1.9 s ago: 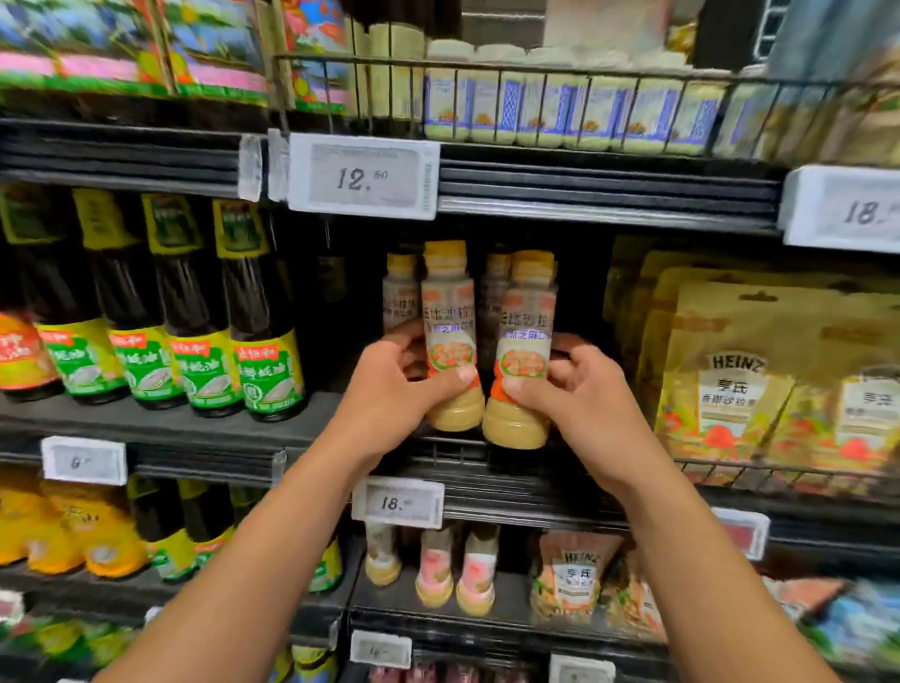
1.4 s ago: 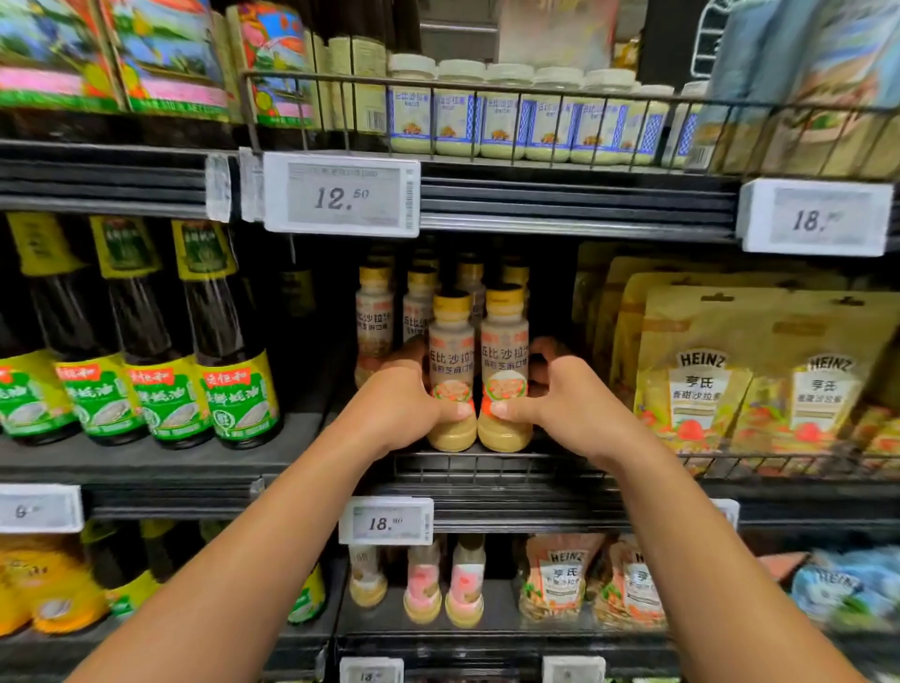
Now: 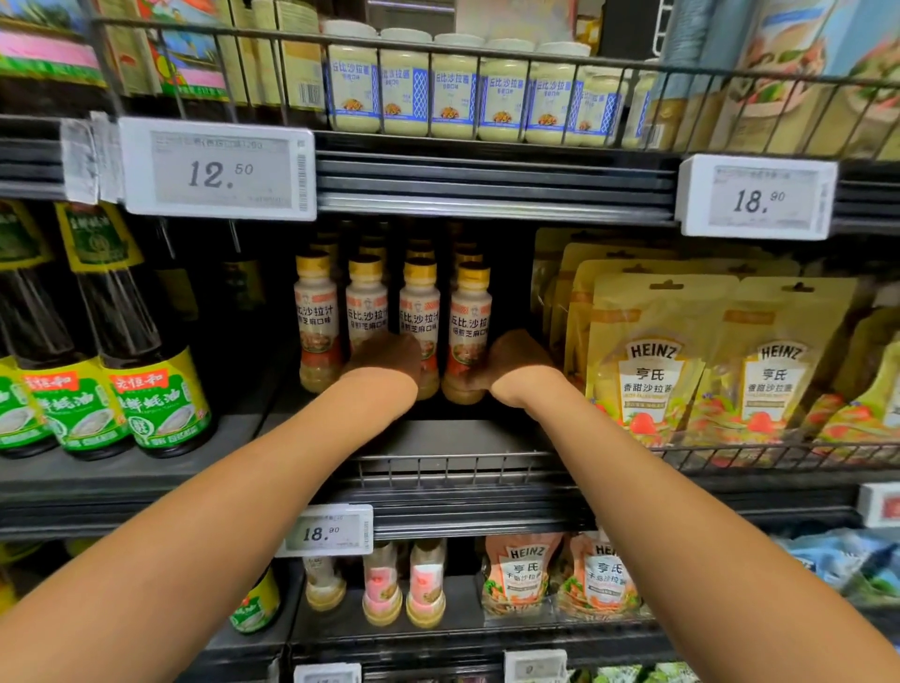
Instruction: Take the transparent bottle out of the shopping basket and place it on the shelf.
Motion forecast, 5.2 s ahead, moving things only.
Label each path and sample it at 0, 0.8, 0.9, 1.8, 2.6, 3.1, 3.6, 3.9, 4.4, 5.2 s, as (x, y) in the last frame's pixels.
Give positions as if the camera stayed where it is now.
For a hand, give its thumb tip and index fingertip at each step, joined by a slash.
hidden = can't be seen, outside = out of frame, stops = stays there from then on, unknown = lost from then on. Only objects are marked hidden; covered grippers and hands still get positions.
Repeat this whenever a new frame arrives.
left hand: (397, 353)/(392, 350) (471, 351)/(462, 368) (487, 352)/(485, 370) (781, 623)/(789, 648) outside outside outside outside outside outside
right hand: (450, 376)/(476, 353) (479, 369)/(482, 376) (492, 376)/(494, 376) outside outside outside outside outside outside outside

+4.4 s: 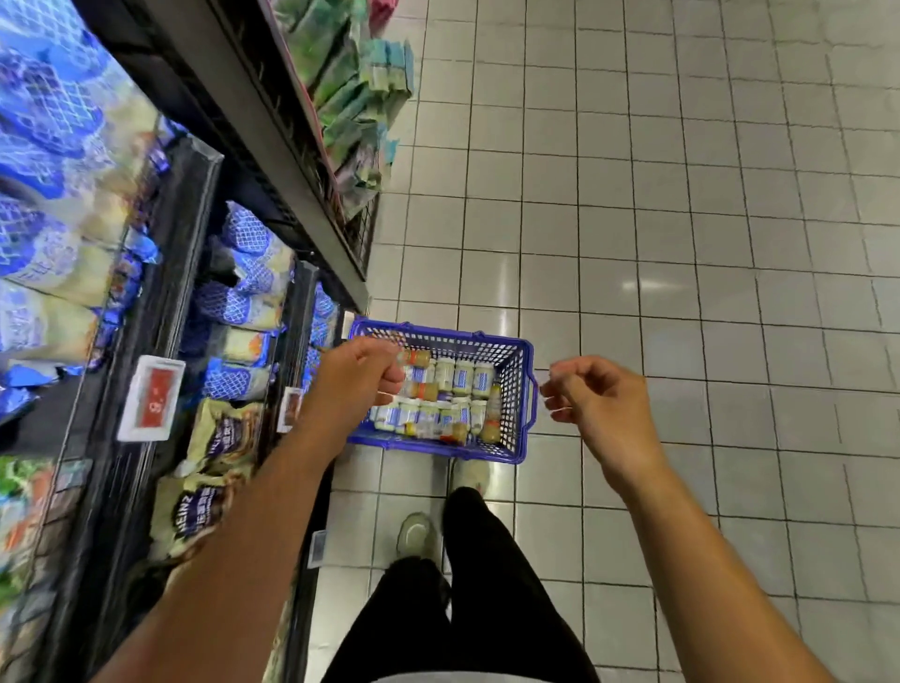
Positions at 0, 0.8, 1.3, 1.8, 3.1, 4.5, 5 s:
yellow-capped clear dressing bottle: (442, 438) (442, 438) (442, 438) (441, 436) (443, 383) (305, 353) outside
yellow-capped clear dressing bottle: (492, 414) (492, 414) (492, 414) (490, 410) (471, 402) (392, 309) outside
left hand: (388, 348)/(398, 358) (418, 393)/(421, 398) (423, 424)/(407, 427) (432, 440)/(421, 427) (457, 400)/(451, 389) (361, 385)/(324, 342) outside
right hand: (557, 370)/(549, 372) (496, 402)/(498, 404) (476, 419)/(486, 424) (481, 426)/(497, 422) (469, 415)/(467, 415) (391, 386)/(388, 320) outside

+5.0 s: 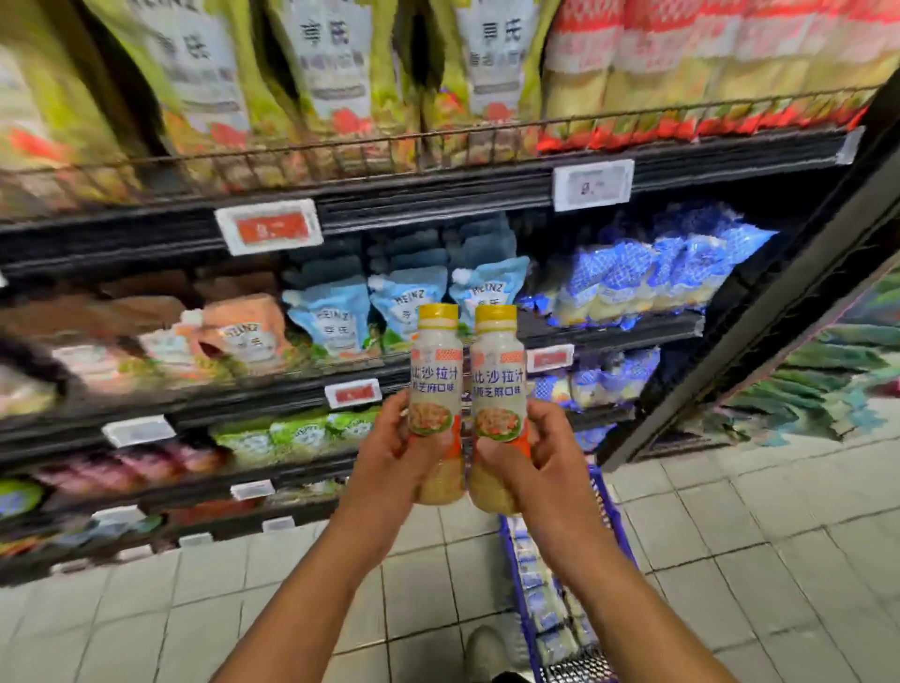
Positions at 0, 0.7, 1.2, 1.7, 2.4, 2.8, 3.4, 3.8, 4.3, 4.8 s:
yellow-capped clear dressing bottle: (437, 403) outside outside outside outside outside outside outside outside outside
yellow-capped clear dressing bottle: (498, 407) outside outside outside outside outside outside outside outside outside
left hand: (451, 433)/(444, 395) outside outside outside outside outside outside outside outside outside
right hand: (480, 452)/(495, 415) outside outside outside outside outside outside outside outside outside

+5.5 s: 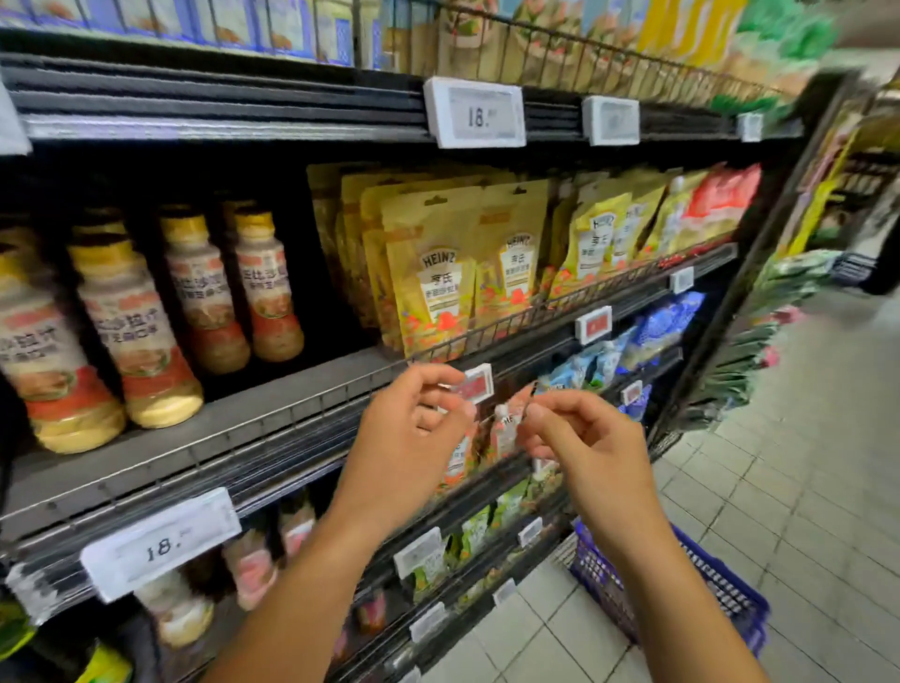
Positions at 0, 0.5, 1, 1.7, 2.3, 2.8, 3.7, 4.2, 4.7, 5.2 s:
yellow-capped clear dressing bottle: hidden hidden (631, 547) (631, 547) (631, 547) (631, 547) (631, 547) (631, 547) (626, 545) (657, 567)
left hand: (470, 401)/(469, 381) (699, 433)/(707, 415) (825, 468)/(832, 451) (777, 395)/(784, 386) (761, 406)/(767, 398) (752, 443)/(749, 441) (654, 532)/(657, 531) (630, 566)/(631, 568) (632, 567)/(636, 569) (648, 563)/(640, 575)
right hand: (528, 408)/(524, 408) (776, 451)/(782, 448) outside (859, 429)/(855, 425) (844, 435)/(843, 432) (809, 451)/(805, 445) (693, 531)/(691, 533) (648, 556)/(648, 556) (637, 565)/(643, 561) (654, 577)/(660, 577)

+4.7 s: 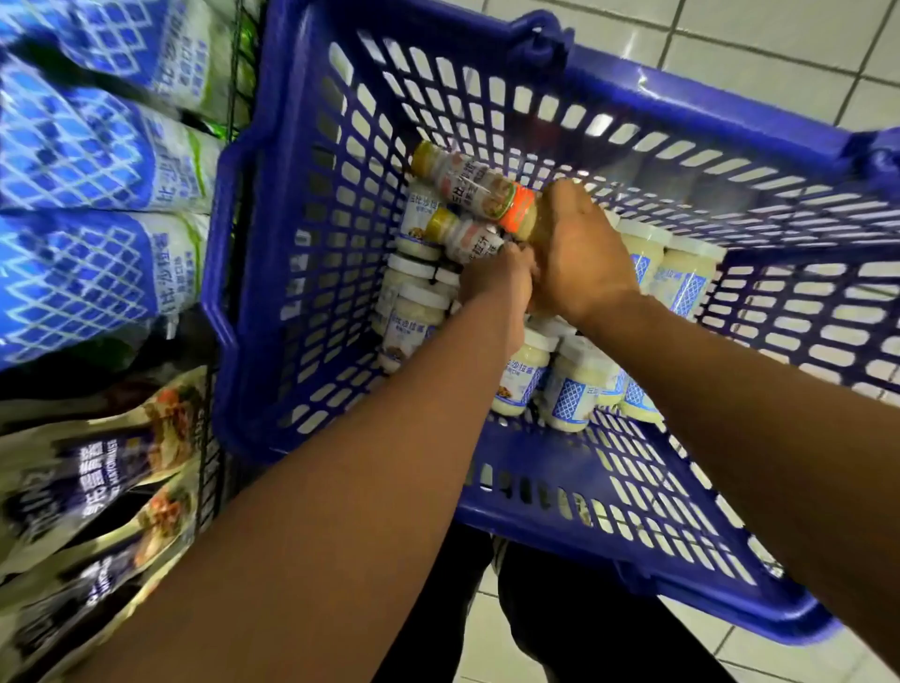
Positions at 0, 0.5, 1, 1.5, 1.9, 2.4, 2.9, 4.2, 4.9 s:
yellow-capped clear dressing bottle: (485, 248) (539, 279) (588, 433) hidden hidden hidden hidden hidden hidden
yellow-capped clear dressing bottle: (482, 192) (592, 267) (821, 590) hidden hidden hidden hidden hidden hidden
left hand: (518, 253)/(528, 261) (560, 255)/(545, 280) (631, 470)/(581, 452) unknown
right hand: (530, 244)/(548, 209) (586, 314)/(606, 295) (808, 654)/(749, 598) unknown

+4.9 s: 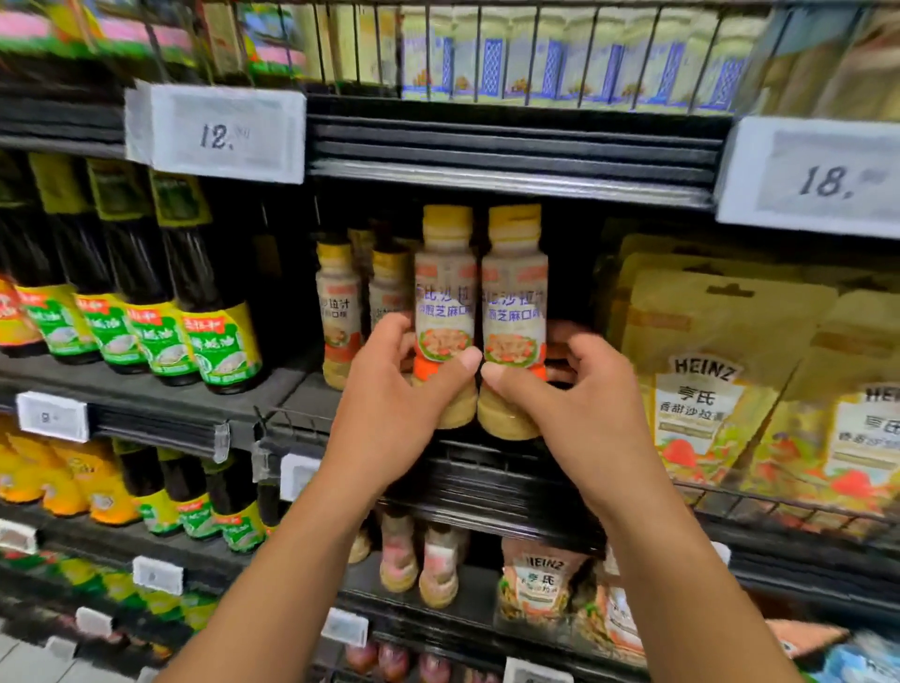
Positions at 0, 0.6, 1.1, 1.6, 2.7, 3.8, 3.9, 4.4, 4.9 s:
yellow-capped clear dressing bottle: (446, 315) (450, 350) (441, 347) (448, 332) (438, 332) hidden hidden hidden hidden
yellow-capped clear dressing bottle: (513, 321) (500, 362) (500, 362) (501, 348) (492, 341) hidden hidden hidden hidden
left hand: (478, 353)/(448, 338) (468, 384)/(421, 379) (459, 397)/(405, 374) (456, 377)/(415, 374) (561, 447)/(555, 429) outside unknown
right hand: (486, 366)/(507, 350) (467, 405)/(506, 387) (471, 417)/(504, 394) (475, 391)/(527, 391) (594, 468)/(605, 454) unknown

